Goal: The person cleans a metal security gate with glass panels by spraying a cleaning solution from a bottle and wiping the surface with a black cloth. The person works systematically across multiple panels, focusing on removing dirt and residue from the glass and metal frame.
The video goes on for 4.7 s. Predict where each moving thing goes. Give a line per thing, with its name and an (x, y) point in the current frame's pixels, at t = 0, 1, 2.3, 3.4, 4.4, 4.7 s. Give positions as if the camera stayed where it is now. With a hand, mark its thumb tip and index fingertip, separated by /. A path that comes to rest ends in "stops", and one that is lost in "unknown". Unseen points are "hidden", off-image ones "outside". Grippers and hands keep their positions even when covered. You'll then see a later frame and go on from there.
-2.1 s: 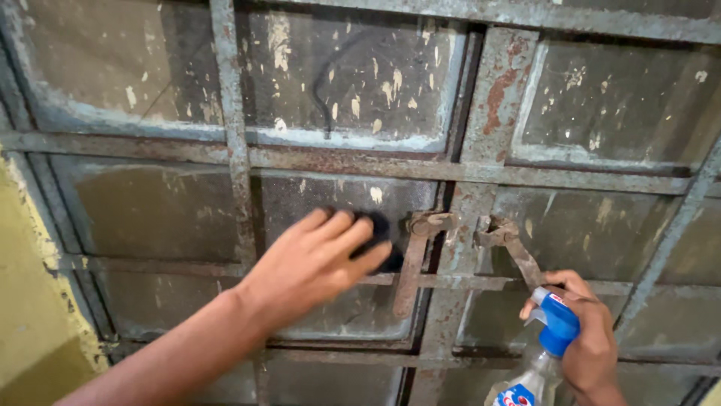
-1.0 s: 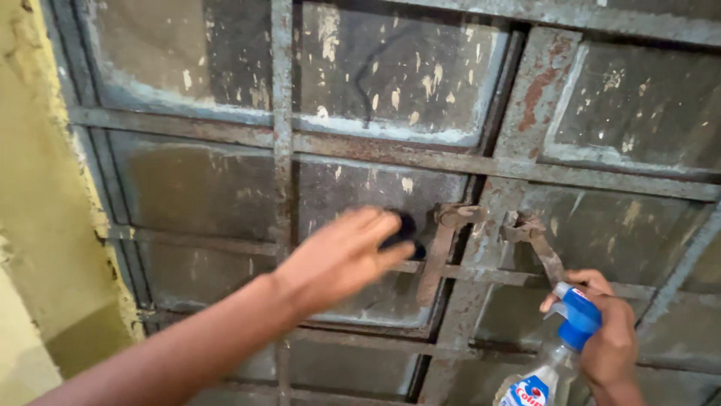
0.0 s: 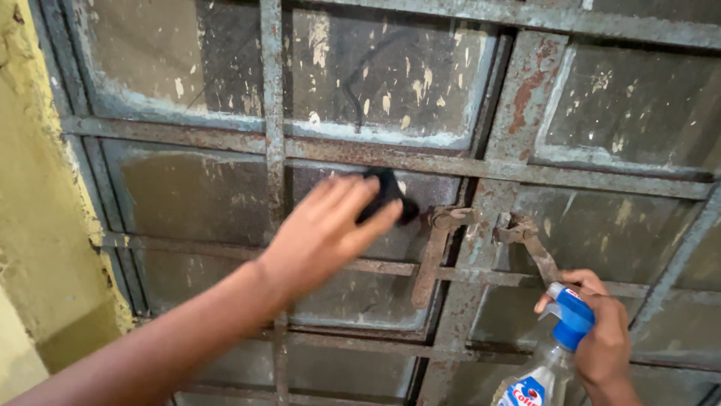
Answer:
black cloth: (385, 195) (378, 233) (368, 236) (367, 236) (400, 227) (379, 210)
clear spray bottle with blue nozzle: (550, 355) (549, 354) (602, 341) (578, 313) (579, 313) (578, 320)
left hand: (364, 235)/(395, 212) (369, 270)/(392, 237) (382, 261)/(376, 228) (381, 262)/(377, 228) (383, 258)/(417, 221) (361, 245)/(390, 211)
right hand: (591, 293)/(554, 285) (589, 293)/(556, 283) (639, 276)/(595, 287) (645, 250)/(600, 260) (653, 249)/(591, 261) (650, 251)/(590, 263)

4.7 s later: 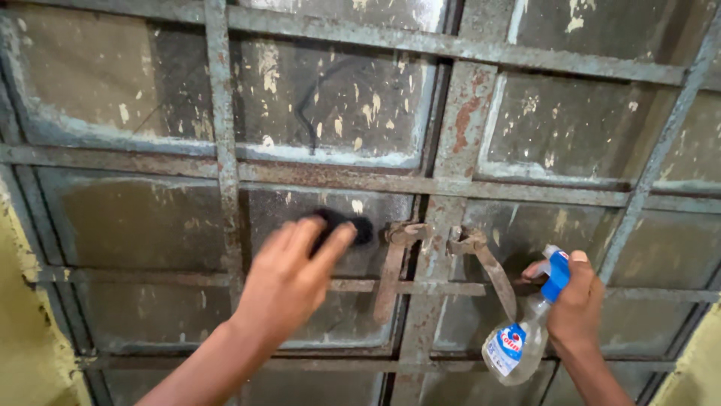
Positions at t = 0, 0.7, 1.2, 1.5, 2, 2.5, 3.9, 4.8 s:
black cloth: (339, 228) (332, 205) (322, 241) (319, 242) (298, 204) (272, 229) (373, 233) (343, 244)
left hand: (323, 264)/(349, 229) (308, 238)/(337, 204) (293, 255)/(337, 235) (299, 262)/(332, 242) (260, 236)/(303, 216) (235, 284)/(240, 272) (339, 257)/(363, 230) (332, 261)/(350, 247)

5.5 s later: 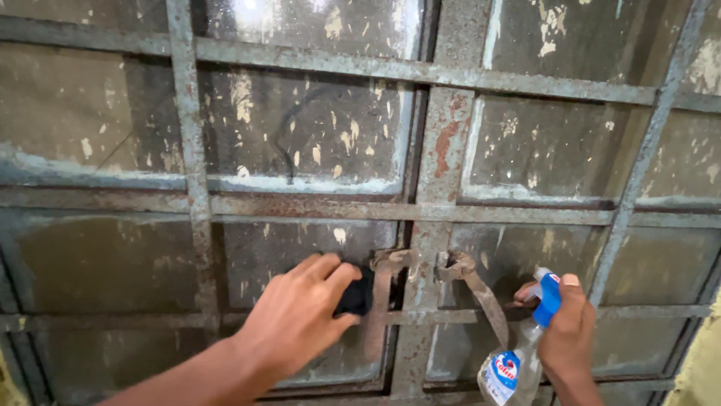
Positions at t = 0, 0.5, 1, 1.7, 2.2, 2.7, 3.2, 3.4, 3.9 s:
black cloth: (355, 291) (368, 287) (294, 240) (276, 290) (359, 356) (359, 353) (341, 372) (283, 376) (369, 372)
left hand: (349, 320)/(353, 276) (350, 314)/(362, 299) (254, 264)/(286, 232) (242, 325)/(282, 273) (345, 392)/(352, 344) (343, 385)/(361, 343) (320, 403)/(346, 367) outside/(289, 366) (344, 401)/(363, 359)

